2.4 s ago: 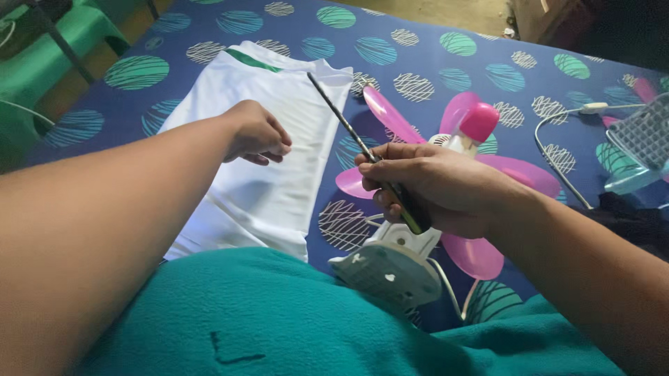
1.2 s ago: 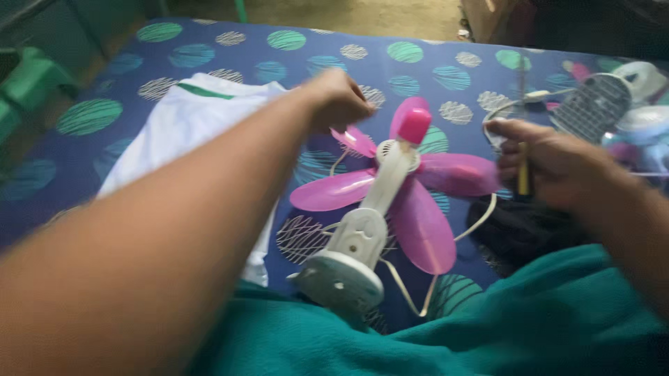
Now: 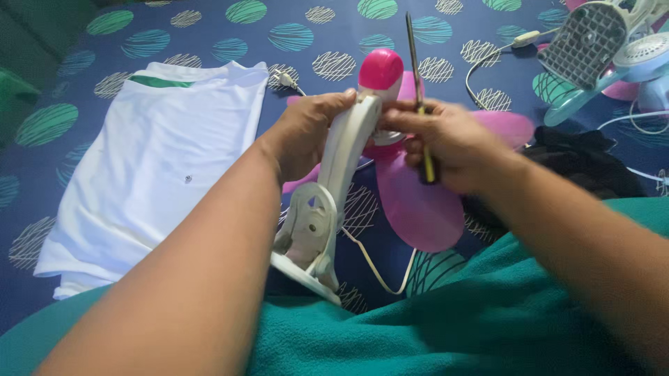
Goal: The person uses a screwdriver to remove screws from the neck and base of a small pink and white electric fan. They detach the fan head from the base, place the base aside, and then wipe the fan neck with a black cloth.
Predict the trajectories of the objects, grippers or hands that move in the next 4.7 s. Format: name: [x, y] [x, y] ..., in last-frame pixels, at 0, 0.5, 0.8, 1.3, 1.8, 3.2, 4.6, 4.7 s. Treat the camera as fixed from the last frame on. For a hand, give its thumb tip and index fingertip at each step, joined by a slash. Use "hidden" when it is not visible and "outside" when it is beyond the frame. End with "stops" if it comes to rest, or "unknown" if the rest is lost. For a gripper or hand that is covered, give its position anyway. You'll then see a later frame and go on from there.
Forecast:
black and yellow screwdriver: [423, 131] [528, 134] [469, 139] [473, 133] [517, 130] [517, 125] [491, 67] [495, 48]
pink fan head with blades: [385, 131] [375, 114] [408, 133] [406, 137] [384, 106] [323, 54] [354, 69] [354, 69]
white fan clip base: [308, 240] [308, 225] [319, 239] [318, 241] [298, 226] [330, 177] [291, 199] [296, 198]
white fan neck half (cover): [338, 141] [342, 123] [370, 143] [371, 141] [333, 119] [282, 68] [303, 101] [305, 99]
white fan neck half with bolts: [351, 144] [355, 126] [384, 149] [384, 149] [349, 123] [297, 74] [318, 102] [320, 102]
left hand: [351, 92]/[369, 107] [364, 70]/[357, 74] [408, 95]/[402, 83] [403, 91]/[408, 91] [348, 56]/[368, 58] [252, 24]/[276, 12] [325, 119]/[315, 117] [332, 118]/[328, 119]
right hand: [394, 111]/[387, 116] [489, 113]/[475, 123] [427, 89]/[418, 103] [427, 96]/[431, 101] [471, 96]/[476, 109] [468, 98]/[480, 102] [455, 97]/[470, 76] [460, 79]/[490, 65]

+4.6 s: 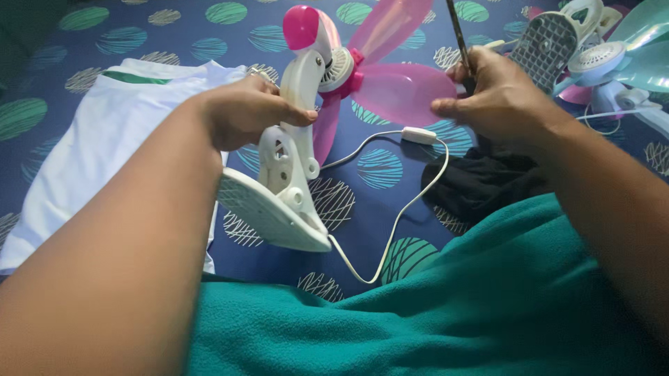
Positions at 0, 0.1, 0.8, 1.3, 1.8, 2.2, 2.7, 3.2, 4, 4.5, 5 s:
black and yellow screwdriver: [467, 73] [471, 55] [402, 215] [422, 202] [416, 204] [420, 202] [405, 200] [403, 211] [405, 201] [396, 190] [384, 210]
pink fan head with blades: [340, 70] [339, 71] [348, 93] [349, 91] [348, 93] [349, 91] [348, 86] [343, 85] [341, 92] [338, 96] [333, 90]
white fan clip base: [277, 193] [282, 193] [271, 209] [269, 209] [269, 210] [272, 209] [271, 205] [271, 204] [272, 207] [265, 207] [261, 206]
white fan neck half (cover): [290, 99] [291, 96] [294, 119] [291, 118] [291, 118] [293, 116] [291, 112] [286, 112] [286, 117] [285, 118] [278, 117]
white fan neck half with bolts: [304, 99] [306, 98] [308, 122] [305, 120] [305, 121] [307, 119] [304, 114] [301, 115] [300, 119] [299, 123] [292, 121]
left hand: [311, 118]/[302, 116] [318, 117]/[315, 119] [312, 136]/[315, 129] [310, 135]/[317, 127] [312, 137]/[318, 130] [314, 137]/[319, 131] [310, 133]/[314, 129] [307, 131]/[311, 127] [309, 135]/[310, 130] [306, 154]/[290, 152] [301, 150]/[286, 147]
right hand: [434, 100]/[449, 81] [439, 83]/[466, 71] [424, 221]/[415, 214] [427, 188]/[422, 199] [423, 192]/[414, 203] [434, 178]/[408, 203] [415, 207]/[398, 203] [405, 212]/[394, 216] [397, 193]/[401, 217] [396, 193]/[376, 204] [376, 196]/[369, 211]

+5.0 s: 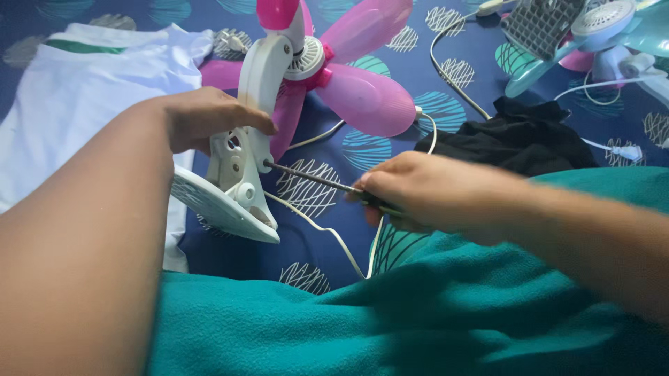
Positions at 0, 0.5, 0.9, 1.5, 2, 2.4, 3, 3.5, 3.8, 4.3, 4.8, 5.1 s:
black and yellow screwdriver: [364, 195] [345, 183] [323, 163] [335, 160] [367, 182] [362, 181] [358, 164] [373, 193] [361, 177] [329, 163] [370, 182] [329, 170]
right hand: [355, 180]/[348, 196] [353, 193]/[344, 186] [365, 194]/[358, 162] [370, 175]/[357, 151] [357, 172]/[344, 194] [355, 195]/[346, 177] [365, 192]/[350, 162] [357, 200]/[341, 183] [362, 204]/[340, 171] [356, 186]/[342, 163] [335, 166]/[321, 195] [346, 189]/[343, 188]

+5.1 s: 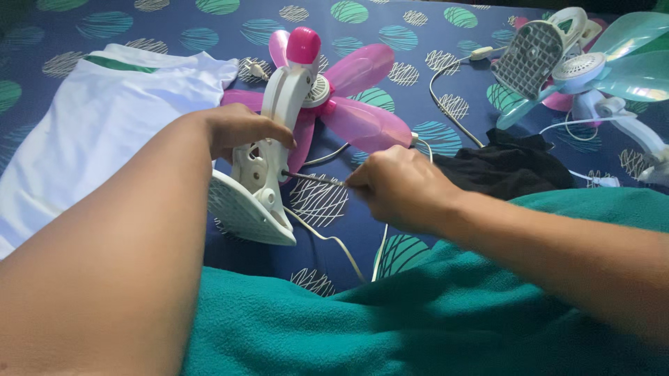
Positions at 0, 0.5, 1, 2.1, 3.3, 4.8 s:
black and yellow screwdriver: [340, 184] [379, 207] [374, 180] [333, 173] [353, 207] [335, 192]
pink fan head with blades: [317, 92] [315, 95] [317, 98] [315, 102] [303, 96] [284, 91]
white fan clip base: [253, 196] [254, 200] [256, 202] [252, 203] [301, 196] [296, 183]
white fan neck half (cover): [269, 107] [266, 107] [269, 109] [272, 110] [286, 130] [259, 126]
white fan neck half with bolts: [287, 112] [288, 112] [291, 115] [292, 121] [312, 120] [303, 105]
left hand: [291, 146]/[273, 140] [290, 149]/[272, 143] [291, 151]/[272, 146] [295, 148]/[280, 142] [287, 164]/[285, 163] [154, 182]/[152, 165]
right hand: [355, 202]/[351, 202] [334, 191]/[323, 205] [342, 182]/[334, 175] [335, 197]/[343, 176] [306, 156]/[296, 158] [289, 132]/[280, 144]

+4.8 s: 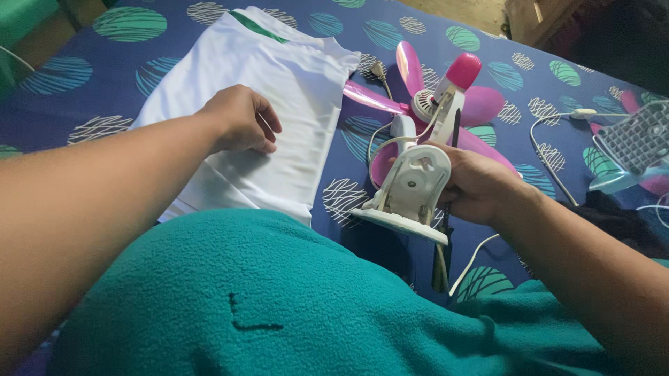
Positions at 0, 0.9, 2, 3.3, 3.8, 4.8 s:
black and yellow screwdriver: [445, 214] [477, 229] [556, 240] [573, 236] [553, 198] [596, 188]
pink fan head with blades: [431, 104] [451, 113] [589, 121] [581, 127] [506, 119] [499, 117]
white fan clip base: [410, 193] [411, 201] [400, 217] [418, 263] stops
white fan neck half (cover): [403, 131] [412, 140] [549, 146] [435, 117] [470, 145] [470, 145]
white fan neck half with bolts: [444, 123] [464, 134] [584, 151] [572, 159] [536, 156] [590, 162]
small metal nut: [270, 150] [265, 167] stops
left hand: [273, 149]/[275, 134] [323, 127]/[316, 116] [417, 139]/[407, 148] [371, 126]/[372, 139] [439, 64]/[427, 84] [453, 96]/[451, 86]
right hand: [421, 143]/[403, 151] [443, 134]/[429, 163] [460, 154]/[441, 167] [480, 164]/[460, 165] [482, 103]/[457, 129] [503, 107]/[490, 127]

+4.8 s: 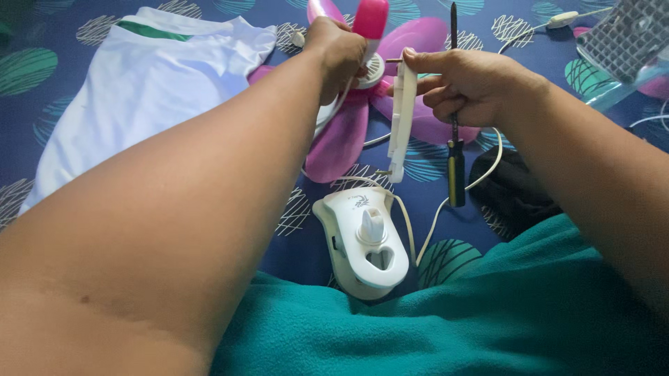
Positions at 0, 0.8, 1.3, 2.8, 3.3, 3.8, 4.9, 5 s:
black and yellow screwdriver: [455, 136] [535, 213] [507, 224] [431, 180] [420, 191] [420, 191] hidden hidden
pink fan head with blades: [366, 71] [347, 98] stops
white fan neck half (cover): [325, 113] [325, 113] [325, 113] [381, 76] [379, 101] [393, 122] [399, 121] [396, 115]
white fan neck half with bolts: [401, 117] hidden [451, 235] [404, 228] stops
black cloth: [512, 193] [512, 193] [512, 193] [512, 193] [547, 184] [611, 100] [491, 151] [489, 158]
left hand: [365, 49]/[363, 37] [410, 110]/[392, 138] [290, 126]/[268, 116] [397, 101]/[390, 104] [392, 113]/[396, 113] [373, 102]/[404, 106] [379, 85]/[403, 106] [376, 76]/[398, 99]
right hand: [407, 49]/[402, 76] [431, 51]/[422, 88] [426, 121]/[427, 146] [415, 99]/[409, 109] [510, 158]/[539, 122] [639, 44]/[640, 45] [501, 17]/[513, 26] [485, 43]/[496, 59]

